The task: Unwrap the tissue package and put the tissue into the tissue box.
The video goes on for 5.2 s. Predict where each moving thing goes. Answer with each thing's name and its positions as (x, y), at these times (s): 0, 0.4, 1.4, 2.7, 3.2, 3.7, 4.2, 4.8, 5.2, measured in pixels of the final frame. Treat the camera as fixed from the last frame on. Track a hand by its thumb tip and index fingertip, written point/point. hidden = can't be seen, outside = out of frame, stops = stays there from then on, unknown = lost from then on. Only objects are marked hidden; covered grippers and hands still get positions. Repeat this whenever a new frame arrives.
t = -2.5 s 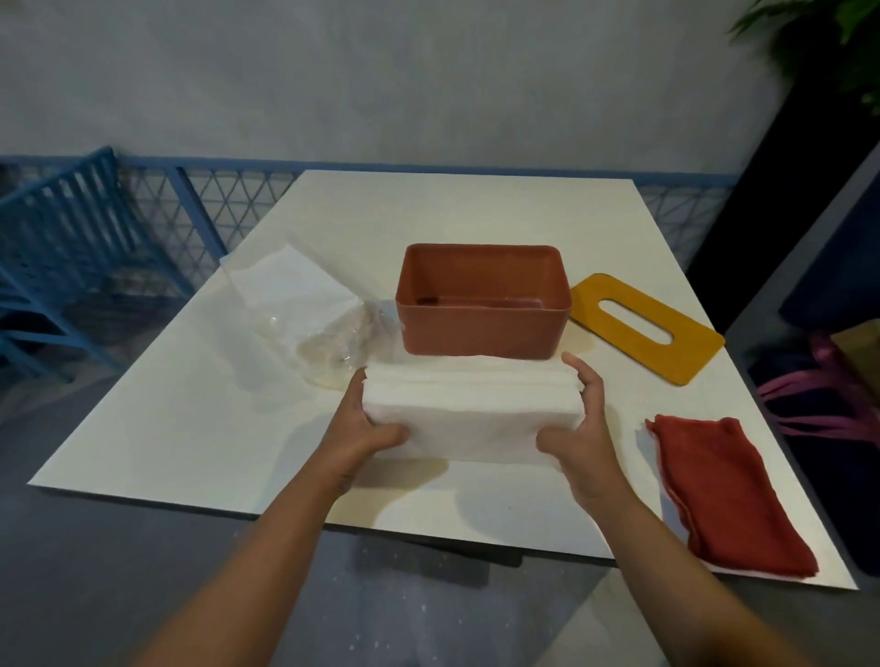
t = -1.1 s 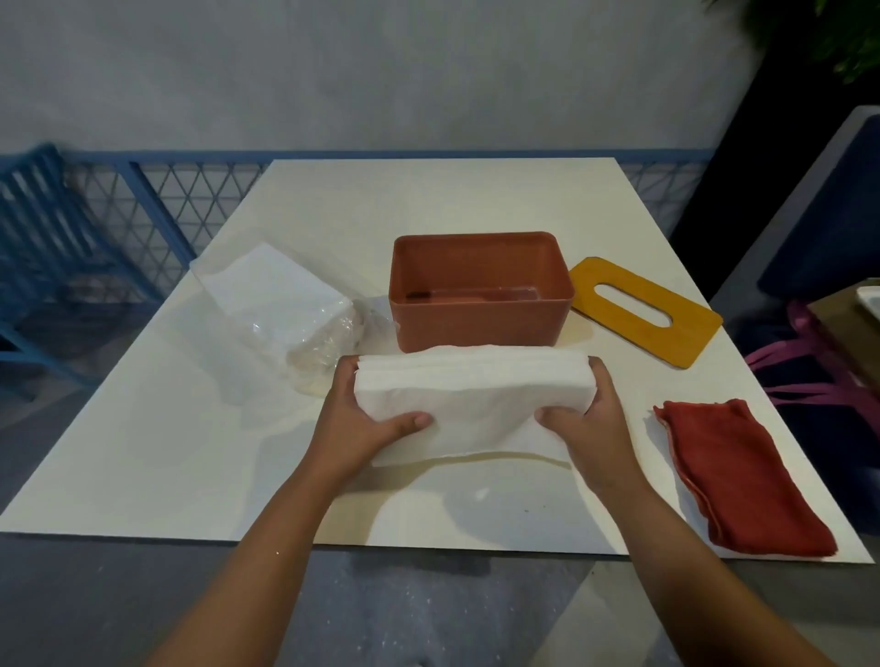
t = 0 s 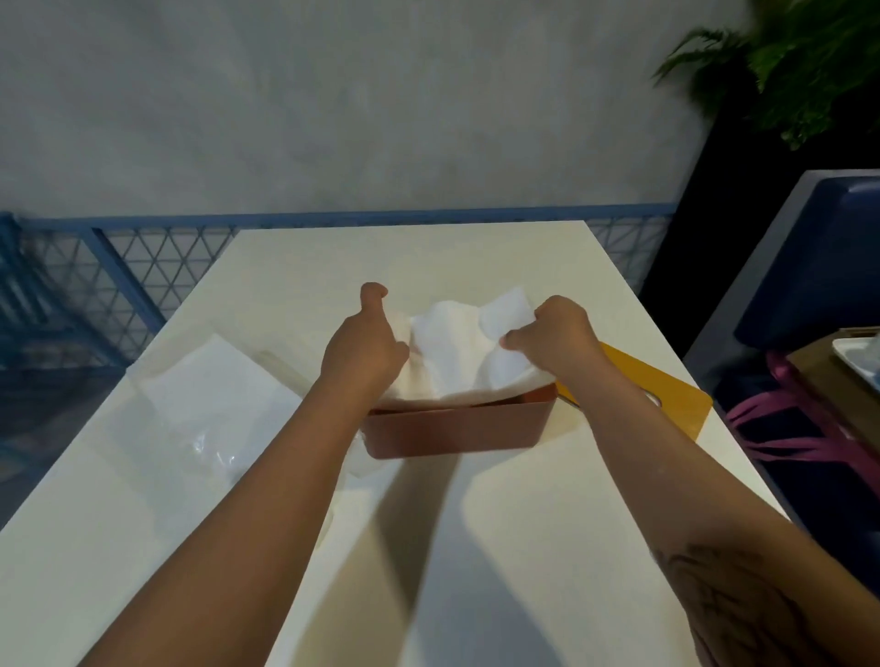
white tissue stack: (461, 355) (455, 368) (466, 377) stops
clear plastic tissue package: (220, 413) (220, 413) (220, 413) (220, 413) (221, 419) (193, 426) (185, 424) stops
left hand: (398, 343)/(381, 287) (391, 354)/(395, 320) (406, 352)/(409, 332) (295, 416)/(239, 397) (216, 471)/(206, 458) (156, 450)/(154, 443) (174, 501)/(161, 436) (191, 500)/(174, 437) (197, 494)/(173, 434)
right hand: (505, 337)/(525, 335) (501, 352)/(505, 346) (524, 331)/(508, 317) (351, 388)/(339, 387) (326, 475)/(302, 477) (244, 456)/(207, 442) (238, 443)/(222, 439) (241, 452)/(248, 466) (241, 447)/(237, 473)

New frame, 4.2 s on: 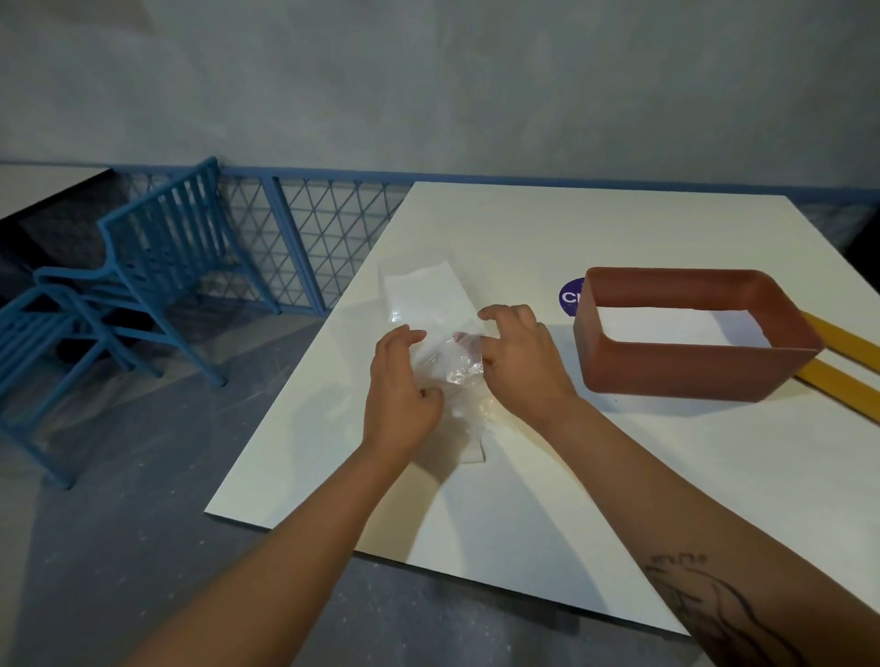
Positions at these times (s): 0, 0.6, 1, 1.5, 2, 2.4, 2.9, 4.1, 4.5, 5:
white tissue stack: hidden hidden hidden hidden (453, 386) (518, 408) (709, 473) (727, 473) (723, 481) (718, 486)
left hand: (426, 389)/(421, 333) (433, 393)/(424, 338) (435, 389)/(420, 336) (445, 393)/(429, 354) (425, 376)/(419, 341) (488, 410)/(465, 361) (600, 484)/(584, 447) (653, 472)/(618, 411) (650, 486)/(620, 418) (649, 495)/(612, 421)
right hand: (491, 348)/(464, 345) (485, 358)/(480, 373) (482, 355)/(477, 376) (456, 383)/(463, 368) (481, 405)/(475, 386) (605, 440)/(588, 414) (843, 487)/(863, 457) (812, 493)/(841, 450) (795, 492)/(826, 447) (796, 506)/(816, 458)

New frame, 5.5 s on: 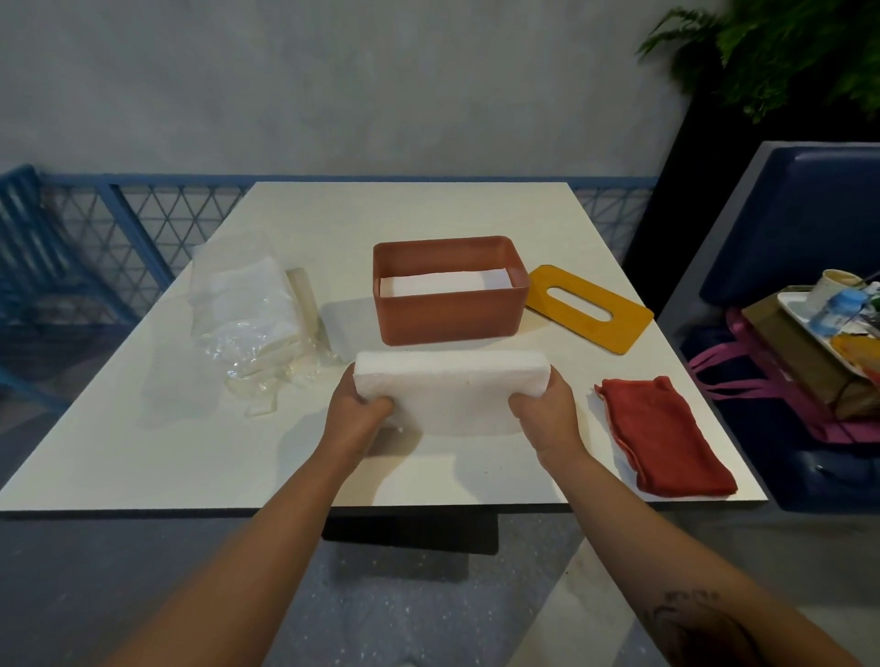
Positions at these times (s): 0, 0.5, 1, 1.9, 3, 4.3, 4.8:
white tissue stack: (452, 391) (445, 291) (452, 202) (452, 269) (447, 284) stops
left hand: (386, 405)/(378, 360) (374, 301)/(370, 283) (388, 200)/(359, 179) (388, 270)/(383, 233) (406, 293)/(414, 275) (189, 326)/(177, 309) (240, 366)/(222, 322)
right hand: (508, 397)/(511, 360) (520, 308)/(520, 294) (517, 203)/(539, 178) (503, 257)/(505, 244) (485, 280)/(473, 274) (280, 319)/(262, 312) (273, 344)/(258, 329)

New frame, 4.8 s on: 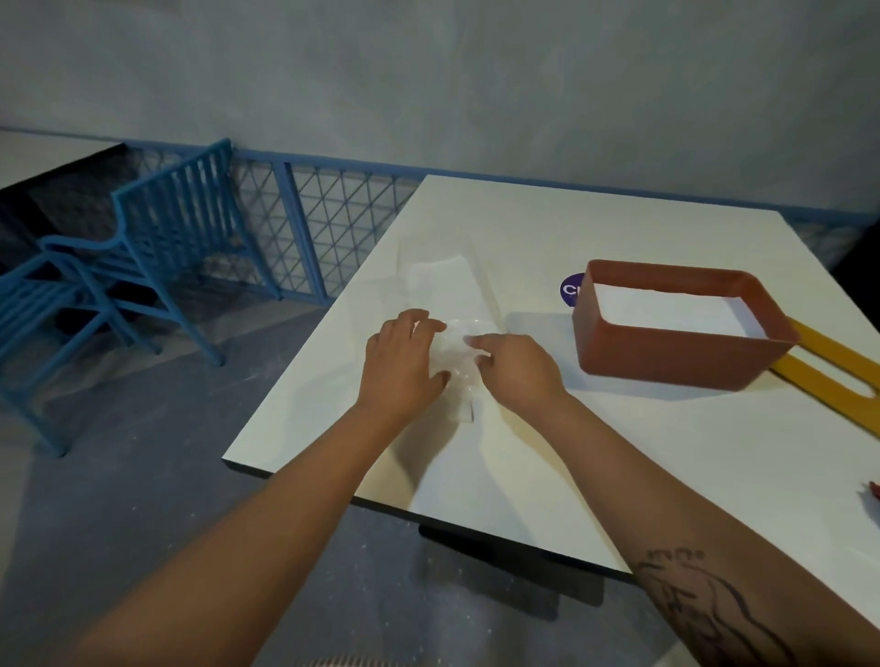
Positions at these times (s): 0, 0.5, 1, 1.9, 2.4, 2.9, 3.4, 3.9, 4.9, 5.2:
white tissue stack: hidden hidden hidden hidden hidden hidden (440, 329) (443, 339) (679, 433) (713, 456)
left hand: (448, 369)/(436, 320) (443, 356)/(397, 314) (414, 369)/(400, 327) (411, 368)/(403, 328) (411, 367)/(401, 326) (427, 371)/(407, 331) (434, 365)/(410, 329) (432, 355)/(398, 329) (597, 416)/(563, 388) (655, 432)/(609, 397)
right hand: (484, 353)/(466, 333) (464, 340)/(448, 317) (452, 349)/(451, 343) (450, 341)/(439, 341) (452, 343)/(439, 348) (447, 368)/(444, 371) (466, 406)/(460, 370) (463, 386)/(456, 381) (806, 437)/(801, 420) (813, 484)/(815, 430)

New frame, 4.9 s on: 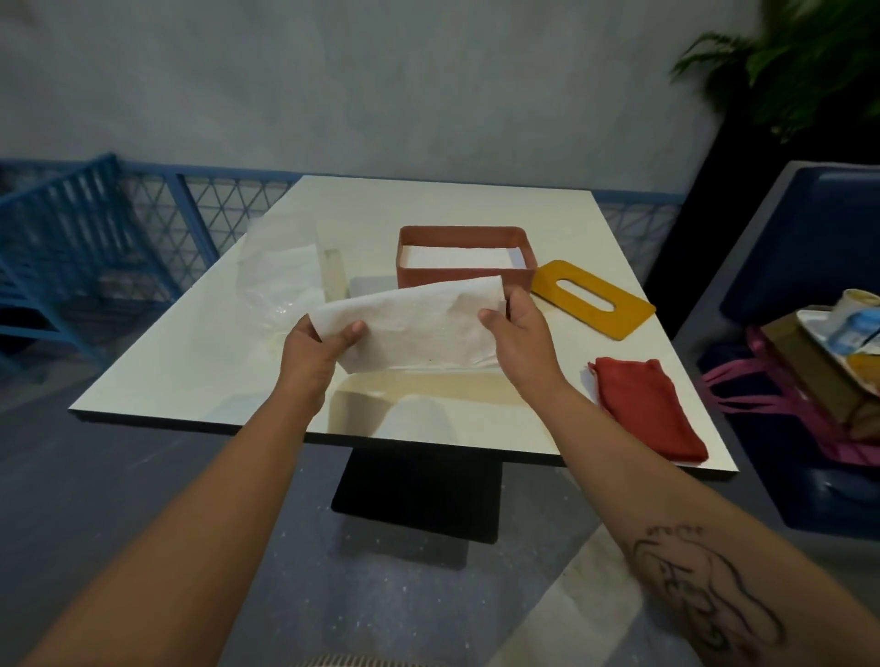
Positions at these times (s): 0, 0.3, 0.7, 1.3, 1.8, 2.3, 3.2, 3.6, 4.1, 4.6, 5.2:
white tissue stack: (415, 326) (450, 344) (451, 335) (453, 342) (455, 344) (455, 343) (450, 269) (447, 214) (469, 209) (465, 252) (466, 254)
left hand: (362, 323)/(344, 309) (407, 331)/(384, 314) (408, 324)/(392, 308) (416, 345)/(402, 318) (417, 347)/(398, 317) (420, 348)/(399, 320) (391, 270)/(387, 239) (393, 215)/(385, 203) (417, 209)/(398, 169) (405, 239)/(410, 219) (419, 250)/(420, 223)
right hand: (483, 313)/(479, 302) (506, 350)/(513, 316) (508, 347)/(509, 318) (508, 350)/(510, 321) (502, 357)/(514, 324) (500, 355)/(510, 325) (512, 285)/(513, 257) (510, 229)/(514, 214) (522, 202)/(533, 187) (517, 240)/(516, 231) (517, 238)/(516, 229)

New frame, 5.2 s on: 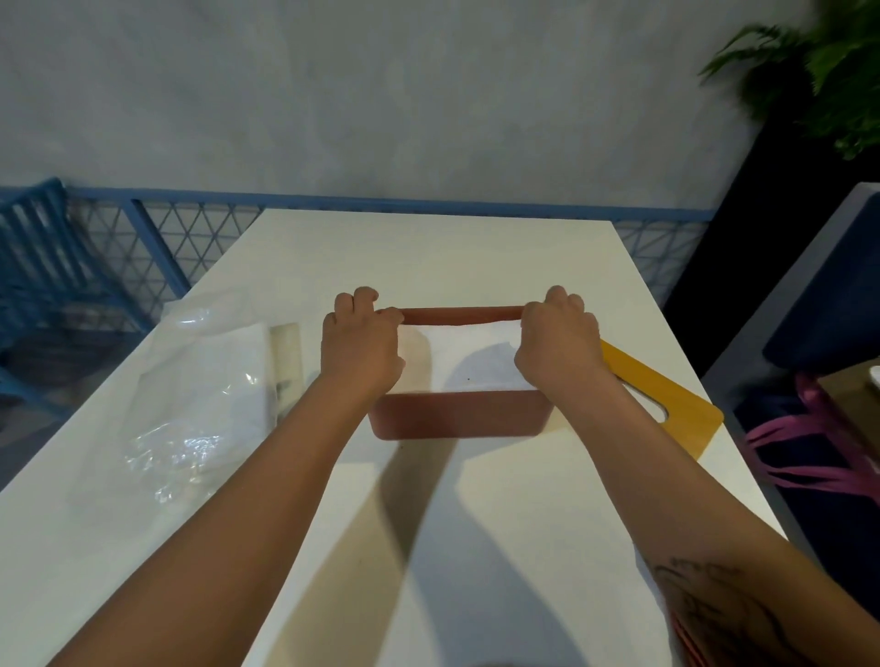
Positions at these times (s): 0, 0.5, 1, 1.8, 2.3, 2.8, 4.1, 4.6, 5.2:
white tissue stack: (461, 356) (459, 359) (457, 361) (444, 359) (456, 358) (450, 355) (438, 354) stops
clear plastic tissue package: (204, 399) (204, 399) (204, 399) (204, 399) (204, 399) (204, 399) (212, 388) (209, 367) (202, 373)
left hand: (395, 352)/(397, 310) (441, 375)/(426, 344) (449, 381)/(427, 335) (420, 370)/(424, 350) (399, 367)/(411, 335) (425, 359)/(415, 322) (164, 362)/(182, 374) (163, 346)/(180, 349) (132, 317)/(133, 318)
right hand: (533, 336)/(530, 318) (467, 387)/(480, 343) (474, 382)/(484, 350) (439, 375)/(454, 369) (496, 381)/(489, 349) (493, 348)/(491, 350) (256, 368)/(265, 390) (244, 349)/(254, 358) (264, 335)/(291, 336)

